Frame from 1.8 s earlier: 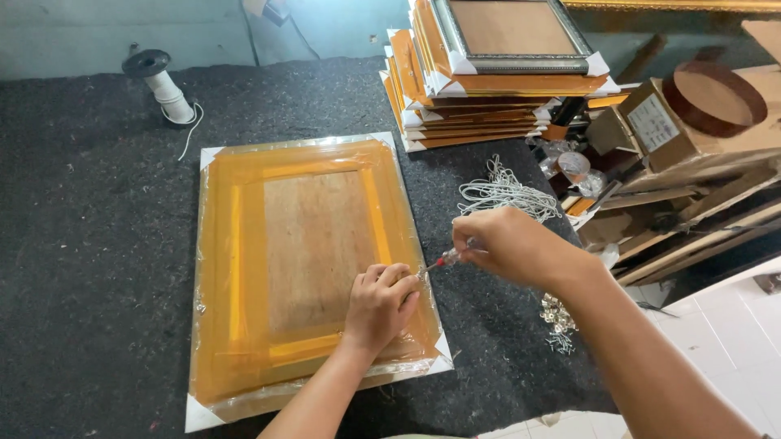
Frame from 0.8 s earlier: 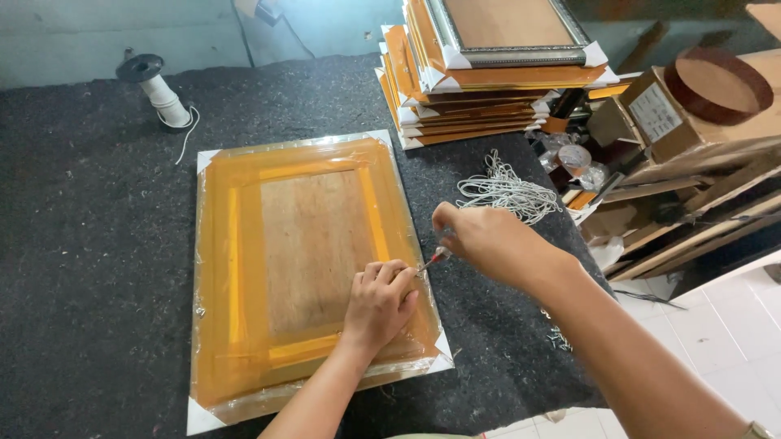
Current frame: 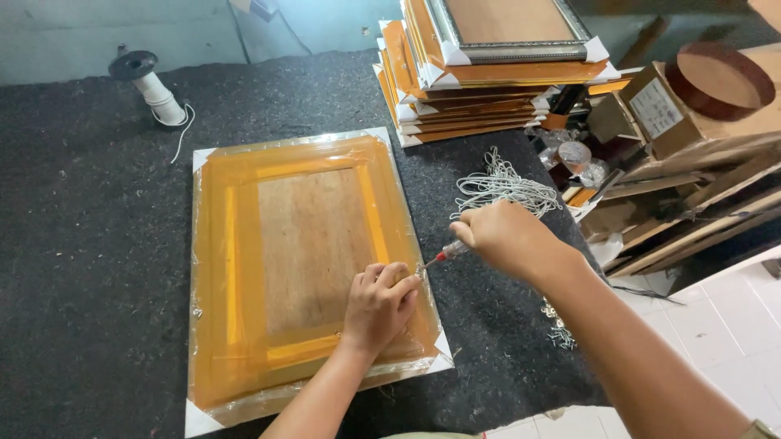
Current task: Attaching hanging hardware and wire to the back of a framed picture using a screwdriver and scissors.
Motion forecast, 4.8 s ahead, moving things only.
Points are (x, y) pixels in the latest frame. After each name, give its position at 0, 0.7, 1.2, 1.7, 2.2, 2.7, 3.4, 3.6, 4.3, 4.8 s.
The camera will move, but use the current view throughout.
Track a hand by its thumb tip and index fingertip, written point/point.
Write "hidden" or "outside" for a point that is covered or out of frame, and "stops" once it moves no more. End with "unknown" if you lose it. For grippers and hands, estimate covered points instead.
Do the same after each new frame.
screwdriver with clear and red handle: (450, 251) (437, 249) (439, 255) (443, 254) (444, 251) (435, 258) (439, 254) stops
right hand: (455, 231)/(469, 238) (453, 258)/(421, 213) (445, 244)/(446, 234) (466, 262)/(465, 265) (444, 234)/(455, 234) (462, 261)/(453, 271) (446, 247)/(442, 223) (462, 257)/(452, 255) (460, 256)/(447, 237) (445, 235)/(459, 215)

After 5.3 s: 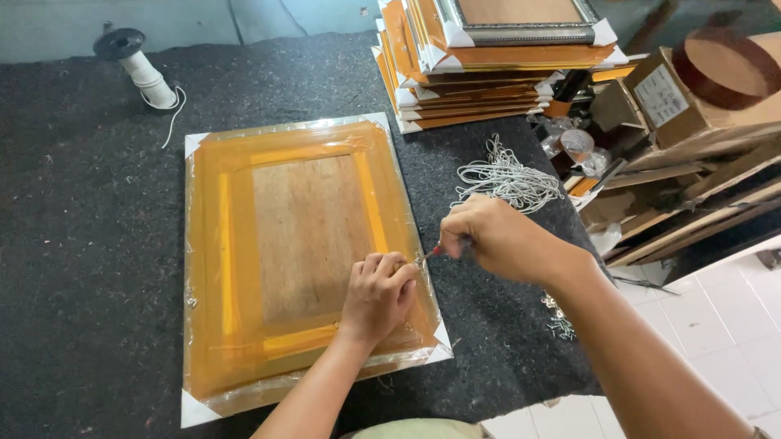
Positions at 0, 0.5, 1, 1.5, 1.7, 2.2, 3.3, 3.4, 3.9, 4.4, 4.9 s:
screwdriver with clear and red handle: (442, 248) (445, 252) (447, 243) (445, 246) (446, 237) (449, 247) (442, 288) stops
small metal ring hanger: (419, 261) (418, 262) (420, 262) (419, 264) (419, 259) (420, 263) (418, 265) (419, 262) (410, 271) (443, 267) (557, 292)
right hand: (479, 244)/(456, 253) (454, 242)/(454, 229) (453, 255)/(448, 211) (472, 248)/(464, 251) (468, 254)/(433, 208) (467, 261)/(438, 229) (439, 268)/(434, 248) (428, 266)/(419, 251) (420, 277)/(413, 266) (443, 275)/(444, 260) (560, 304)/(565, 290)

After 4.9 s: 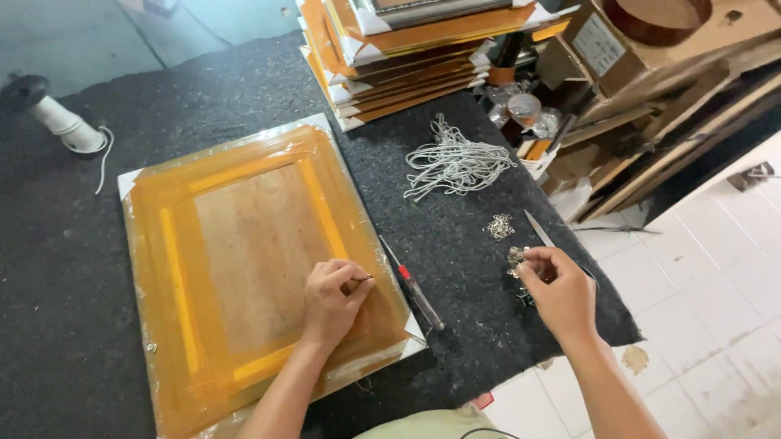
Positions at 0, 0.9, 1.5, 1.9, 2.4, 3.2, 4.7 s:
small metal ring hanger: (519, 260) (541, 275) (318, 327) (278, 345) (256, 347) (254, 348) (271, 330)
left hand: (371, 281)/(368, 282) (385, 297)/(389, 299) (316, 337)/(327, 332) (278, 348)/(296, 347) (258, 349)/(249, 356) (245, 354)/(244, 356) (259, 349)/(257, 352)
right hand: (523, 271)/(526, 257) (549, 271)/(534, 280) (324, 321)/(321, 321) (282, 341)/(280, 339) (268, 337)/(271, 327) (270, 335)/(304, 328) (285, 311)/(314, 289)

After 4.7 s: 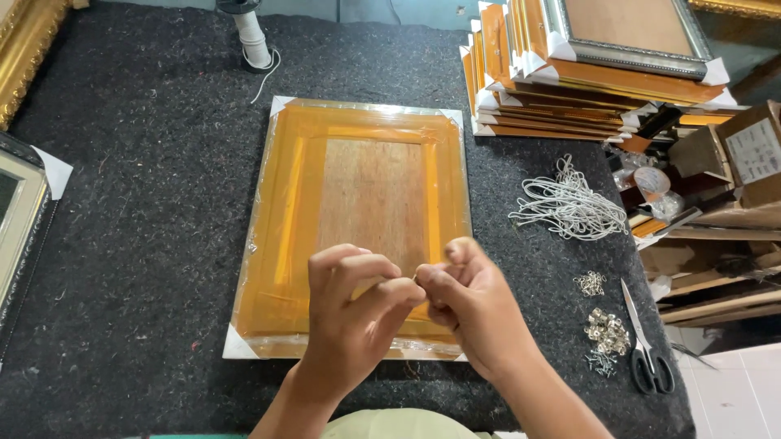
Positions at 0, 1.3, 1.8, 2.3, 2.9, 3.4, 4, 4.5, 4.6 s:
small metal ring hanger: (417, 280) (423, 271) (424, 275) (430, 281) (432, 275) (431, 280) (437, 279) (432, 285) (430, 285)
left hand: (421, 291)/(416, 293) (411, 269)/(415, 281) (415, 277)/(418, 281) (425, 282)/(410, 275) (426, 281)/(424, 277) (429, 285)/(418, 276) (432, 288)/(423, 273) (435, 296)/(439, 284) (435, 295)/(437, 284)
right hand: (423, 270)/(451, 263) (437, 271)/(465, 270) (431, 283)/(453, 276) (434, 284)/(451, 286) (440, 281)/(462, 271) (436, 284)/(457, 288) (445, 281)/(456, 281) (445, 290)/(443, 281) (445, 288)/(443, 282)

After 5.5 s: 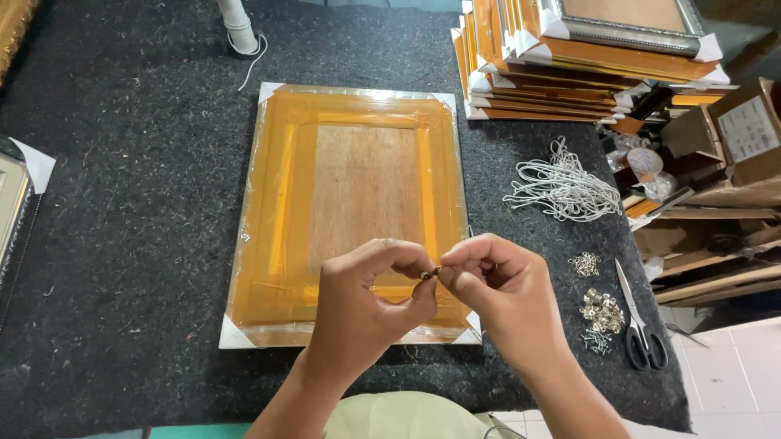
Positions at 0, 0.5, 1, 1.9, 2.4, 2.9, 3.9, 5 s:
small metal ring hanger: (432, 273) (443, 290) (449, 303) (578, 344) (663, 352) (675, 327) (681, 304) hidden
left hand: (432, 282)/(431, 275) (440, 296)/(439, 296) (446, 308)/(445, 305) (578, 350)/(586, 351) (673, 361)/(681, 358) (686, 333)/(697, 330) (603, 256)/(611, 253) (590, 319)/(604, 283)
right hand: (447, 273)/(443, 268) (460, 285)/(458, 278) (463, 302)/(472, 300) (585, 346)/(605, 353) (666, 354)/(673, 351) (667, 329)/(696, 336) (691, 304)/(704, 308) (635, 328)/(633, 306)

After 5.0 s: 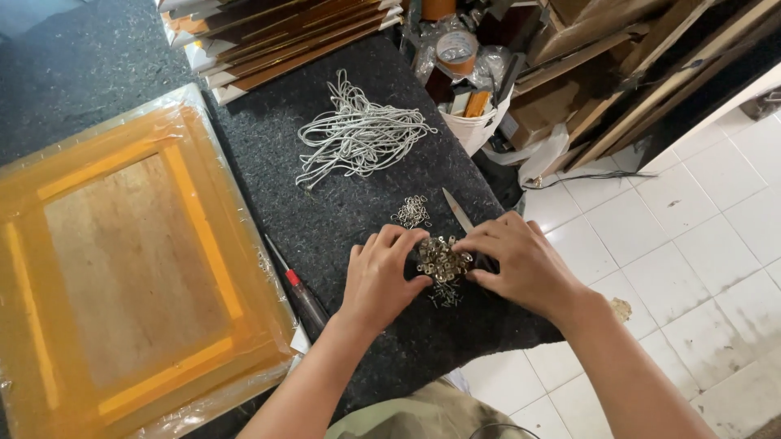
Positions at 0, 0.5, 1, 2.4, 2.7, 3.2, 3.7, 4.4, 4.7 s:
screwdriver with clear and red handle: (299, 288) (299, 288) (299, 288) (293, 293) (300, 287) (216, 338) (109, 407) (49, 410) (41, 408)
pile of brass hanger plates: (442, 260) (437, 246) (433, 244) (427, 250) stops
left hand: (425, 282)/(423, 236) (426, 263)/(425, 224) (433, 272)/(427, 220) (200, 382)/(169, 351) (197, 388)/(162, 360) outside/(183, 390) outside outside/(9, 416) outside/(8, 423)
right hand: (466, 273)/(458, 249) (441, 260)/(443, 235) (444, 263)/(448, 231) (281, 338)/(294, 296) (285, 327)/(290, 302) (169, 379)/(172, 333) outside/(64, 436) outside/(9, 430) outside/(5, 427)

